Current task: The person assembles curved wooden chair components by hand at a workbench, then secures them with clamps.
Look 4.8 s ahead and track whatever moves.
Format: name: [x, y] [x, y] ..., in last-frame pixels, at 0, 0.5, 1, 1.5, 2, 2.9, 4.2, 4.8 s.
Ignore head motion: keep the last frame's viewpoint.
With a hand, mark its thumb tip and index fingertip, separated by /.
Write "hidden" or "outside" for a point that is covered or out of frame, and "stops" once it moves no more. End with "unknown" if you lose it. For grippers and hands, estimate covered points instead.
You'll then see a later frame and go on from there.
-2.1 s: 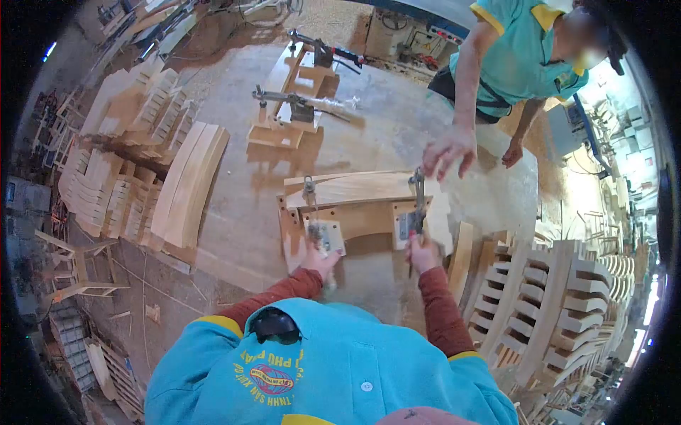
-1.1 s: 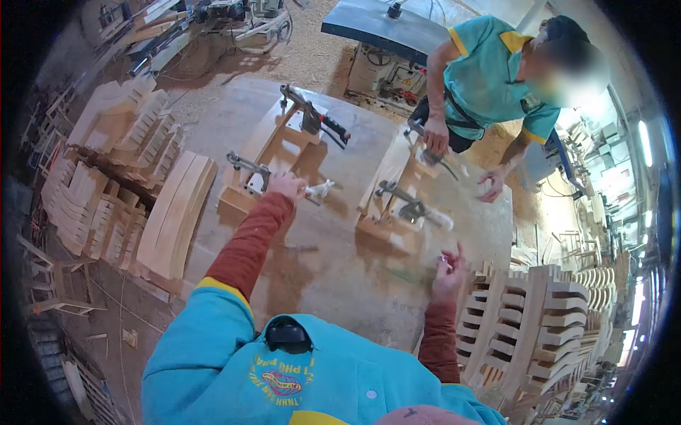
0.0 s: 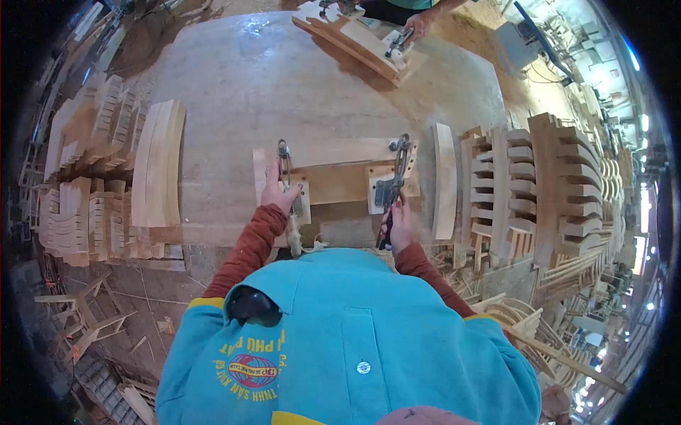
curved wooden chair slat: [335, 153] [313, 155] [314, 153] [322, 151] [323, 153] [199, 108] [146, 148] [147, 148]
curved wooden chair slat: [445, 181] [445, 181] [445, 181] [445, 181] [445, 181] [445, 181] [445, 175] [439, 101]
left hand: [299, 188]/[276, 159] [294, 216]/[281, 188] [275, 181]/[257, 173] [278, 181]/[261, 170] [280, 191]/[263, 177] [192, 157]/[176, 140] [154, 181]/[143, 170] [419, 152]/[407, 113]
right hand: [395, 206]/[394, 198] [407, 211]/[401, 207] [290, 223]/[287, 234] [287, 215]/[283, 234] [290, 220]/[285, 246] [429, 203]/[425, 194] [434, 210]/[463, 206] [441, 177]/[469, 156]

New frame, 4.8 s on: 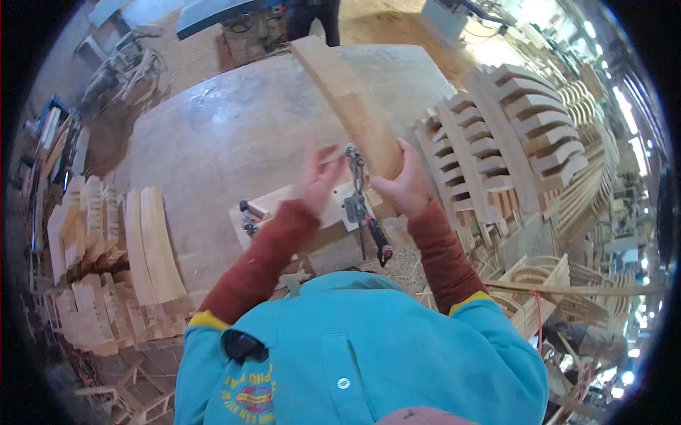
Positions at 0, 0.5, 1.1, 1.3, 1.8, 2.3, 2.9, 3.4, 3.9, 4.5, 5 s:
wooden clamp jig with a red-black handle: [325, 210] [312, 207] [311, 213] [316, 212] [312, 216] [311, 216] [311, 216] [311, 216] [301, 170] [365, 82] [380, 77]
curved wooden chair slat: [349, 106] [249, 115] [304, 175] [307, 181] [310, 180] [298, 184] [299, 181] [300, 182] [288, 139] [362, 58] [379, 57]
left hand: [340, 161]/[320, 131] [219, 134]/[225, 115] [273, 176]/[285, 169] [280, 183]/[291, 175] [281, 184]/[290, 176] [212, 206]/[210, 199] [289, 269]/[266, 252] [286, 253]/[273, 247] [290, 211]/[276, 205] [352, 94]/[344, 92] [328, 141]/[328, 148]
right hand: [377, 173]/[398, 142] [364, 242]/[366, 214] [373, 233]/[378, 213] [373, 235]/[379, 214] [360, 230]/[374, 212] [355, 236]/[362, 215] [357, 232]/[359, 228] [357, 239]/[362, 227] [346, 169]/[347, 162] [389, 167]/[385, 158] [399, 124]/[392, 110]

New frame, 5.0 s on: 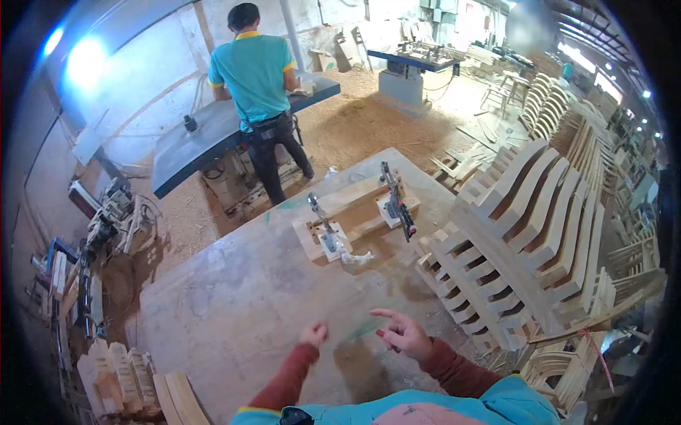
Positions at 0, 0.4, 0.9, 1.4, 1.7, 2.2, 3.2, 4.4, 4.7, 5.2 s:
wooden clamp jig with two white-wrapped handles: hidden hidden hidden hidden hidden hidden outside [200, 316] [199, 372] outside
curved wooden chair slat: hidden hidden hidden hidden hidden hidden outside [170, 330] [164, 385] outside
left hand: [325, 325]/[328, 329] outside/[300, 416] outside outside outside outside outside/[296, 424] [253, 278]/[254, 273] [277, 370]/[271, 369] outside/[270, 424]
right hand: [385, 334]/[374, 314] outside unknown

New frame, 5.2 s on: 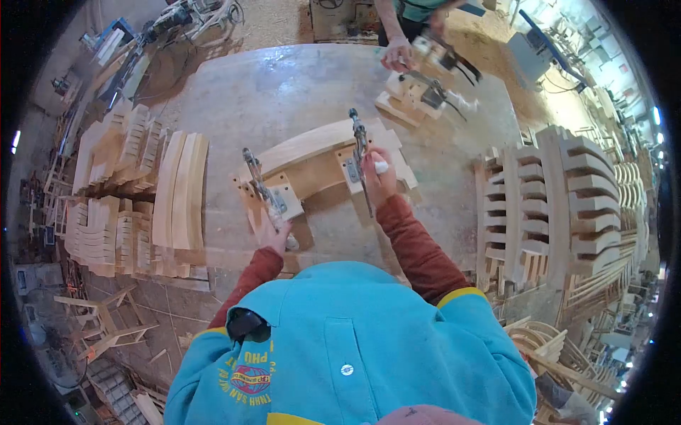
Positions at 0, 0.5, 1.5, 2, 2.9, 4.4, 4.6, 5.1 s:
wooden clamp jig with two white-wrapped handles: [321, 175] [349, 217] [355, 214] [364, 215] [370, 213] stops
curved wooden chair slat: [311, 143] [347, 188] [337, 181] [354, 177] [366, 185] [466, 202] [489, 222] [481, 230]
curved wooden chair slat: [588, 255] [588, 255] [588, 255] [588, 255] [588, 255] [588, 255] [588, 255] [598, 269]
left hand: [284, 223]/[275, 214] [306, 251]/[301, 239] [304, 206]/[289, 194] [306, 200]/[290, 191] [331, 193]/[340, 167] [291, 213]/[292, 196] [283, 196]/[286, 178] [303, 169]/[312, 152]
right hand: [366, 157]/[364, 164] [410, 238]/[407, 233] [308, 246]/[312, 242] [312, 227]/[311, 227] [331, 273]/[331, 240] [460, 233]/[472, 221] [489, 239]/[493, 226] [600, 276]/[611, 285]

